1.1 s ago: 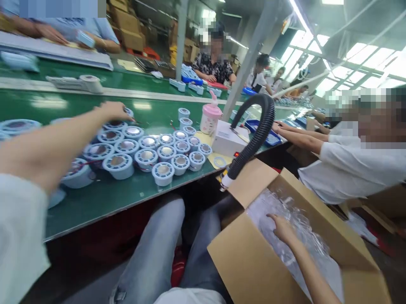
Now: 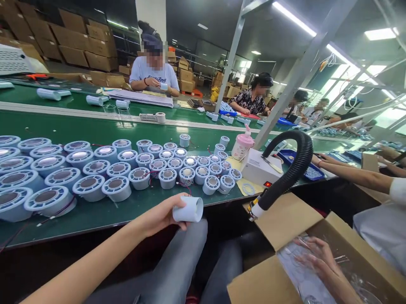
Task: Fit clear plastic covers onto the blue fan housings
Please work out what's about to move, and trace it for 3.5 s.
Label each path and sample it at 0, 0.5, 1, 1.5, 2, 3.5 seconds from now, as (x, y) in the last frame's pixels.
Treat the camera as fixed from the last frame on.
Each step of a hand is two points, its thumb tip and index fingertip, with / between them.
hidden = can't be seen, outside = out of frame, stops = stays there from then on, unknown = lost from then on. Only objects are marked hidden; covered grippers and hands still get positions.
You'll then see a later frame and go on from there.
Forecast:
light blue fan housing: (188, 209) (183, 275) (188, 263) (200, 265) (204, 260) (211, 269)
clear plastic cover: (306, 255) (209, 250) (209, 264) (204, 267) (209, 260) (216, 271)
left hand: (191, 202)/(194, 204) (200, 251)/(199, 265) (198, 267)/(200, 255) (200, 297)/(213, 246) (200, 298)/(215, 238) (206, 303)/(221, 247)
right hand: (309, 252)/(304, 245) (218, 264)/(200, 244) (211, 277)/(209, 276) (217, 262)/(218, 270) (218, 284)/(218, 253) (230, 245)/(214, 285)

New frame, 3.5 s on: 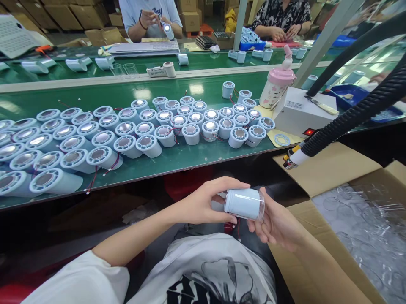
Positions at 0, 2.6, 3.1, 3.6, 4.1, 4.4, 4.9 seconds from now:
light blue fan housing: (242, 203) (250, 81) stops
clear plastic cover: (248, 205) (250, 83) stops
light blue fan housing: (192, 133) (193, 154) (221, 196) (232, 194) (237, 194) (239, 196) (241, 196)
clear plastic cover: hidden (253, 189) (240, 183) (239, 195) (243, 196) (245, 197) (246, 197)
left hand: (239, 226)/(250, 187) (204, 160)/(193, 155) (229, 200)/(230, 191) (234, 213)/(243, 183) (236, 216)/(247, 178) (235, 219)/(249, 180) (236, 218)/(249, 180)
right hand: (258, 186)/(243, 215) (256, 192)/(246, 180) (239, 192)/(232, 189) (250, 182)/(255, 196) (248, 211)/(248, 191) (251, 207)/(250, 187) (254, 186)/(249, 190)

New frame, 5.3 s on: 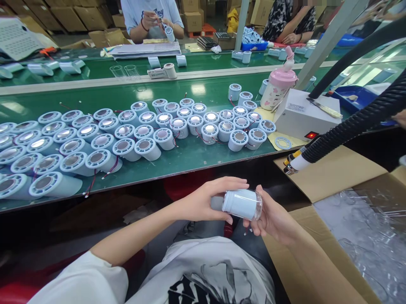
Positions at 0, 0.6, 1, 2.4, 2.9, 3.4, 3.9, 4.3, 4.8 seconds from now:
light blue fan housing: (241, 203) (242, 200) (239, 202) hidden (216, 87) stops
clear plastic cover: (247, 205) (248, 202) (243, 203) hidden (216, 89) stops
light blue fan housing: (164, 138) (164, 138) (164, 138) (164, 138) (162, 144) (190, 176) (219, 205) (226, 195) (233, 195)
clear plastic cover: hidden hidden hidden hidden hidden (261, 201) (240, 190) (238, 201) (240, 196)
left hand: (235, 227)/(250, 190) (236, 223)/(250, 183) (234, 213)/(244, 178) unknown
right hand: (251, 184)/(242, 212) (252, 214)/(250, 188) (248, 218)/(244, 193) unknown

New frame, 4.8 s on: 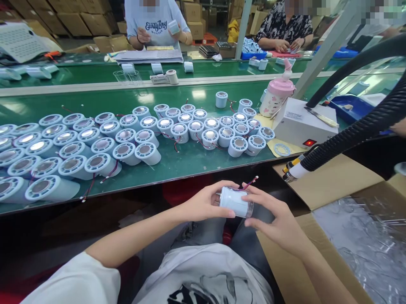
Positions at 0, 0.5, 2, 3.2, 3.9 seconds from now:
light blue fan housing: (233, 202) (241, 209) (244, 217) (241, 213) (251, 181)
clear plastic cover: (240, 203) (247, 210) (250, 219) (246, 215) (252, 183)
left hand: (236, 219)/(241, 189) (236, 234)/(249, 191) (236, 245)/(253, 198) (239, 231)/(248, 193) (239, 177)/(237, 165)
right hand: (246, 218)/(242, 201) (254, 220)/(251, 200) (261, 210)/(253, 206) (250, 231)/(249, 208) (282, 203)/(273, 190)

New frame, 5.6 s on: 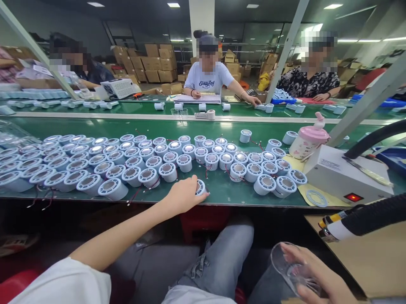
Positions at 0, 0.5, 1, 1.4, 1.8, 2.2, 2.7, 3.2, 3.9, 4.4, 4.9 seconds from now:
light blue fan housing: (200, 188) (245, 258) (257, 247) (262, 244) (266, 254) (270, 257) (272, 259) (273, 260) (273, 256) (274, 264) (298, 238)
clear plastic cover: (293, 269) (271, 247) (270, 256) (270, 249) (273, 259) (278, 262) (279, 264) (281, 265) (279, 261) (280, 269) (305, 244)
left hand: (209, 194)/(199, 188) (266, 250)/(259, 259) (261, 277)/(270, 238) (265, 262)/(269, 233) (263, 284)/(276, 235) (264, 287)/(280, 232) (266, 288)/(284, 238) (263, 288)/(287, 242) (271, 279)/(279, 238) (264, 287)/(283, 241) (288, 247)/(305, 222)
right hand: (290, 282)/(277, 249) (267, 260)/(259, 242) (277, 250)/(279, 271) (279, 269)/(275, 250) (280, 285)/(278, 253) (285, 283)/(283, 250) (291, 265)/(282, 249) (294, 250)/(278, 262) (288, 277)/(287, 256) (284, 294)/(280, 251) (314, 263)/(312, 236)

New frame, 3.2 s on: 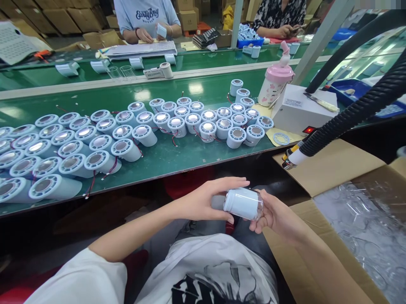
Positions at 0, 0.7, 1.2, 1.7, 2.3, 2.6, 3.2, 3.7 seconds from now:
light blue fan housing: (242, 203) (241, 200) (242, 206) (262, 178) (271, 173) (273, 186) (278, 207) (232, 176)
clear plastic cover: (247, 204) (246, 202) (247, 207) (268, 181) (275, 176) (279, 189) (284, 210) (325, 211)
left hand: (234, 227)/(251, 185) (239, 218)/(246, 184) (234, 227)/(248, 185) (255, 188)/(267, 165) (261, 182)/(278, 160) (254, 192)/(280, 167) (255, 208)/(293, 192) (233, 166)/(238, 170)
right hand: (257, 189)/(247, 202) (255, 210)/(251, 196) (251, 224)/(247, 194) (274, 193)/(273, 174) (277, 188)/(278, 169) (277, 206)/(290, 184) (283, 225)/(304, 210) (314, 231)/(355, 217)

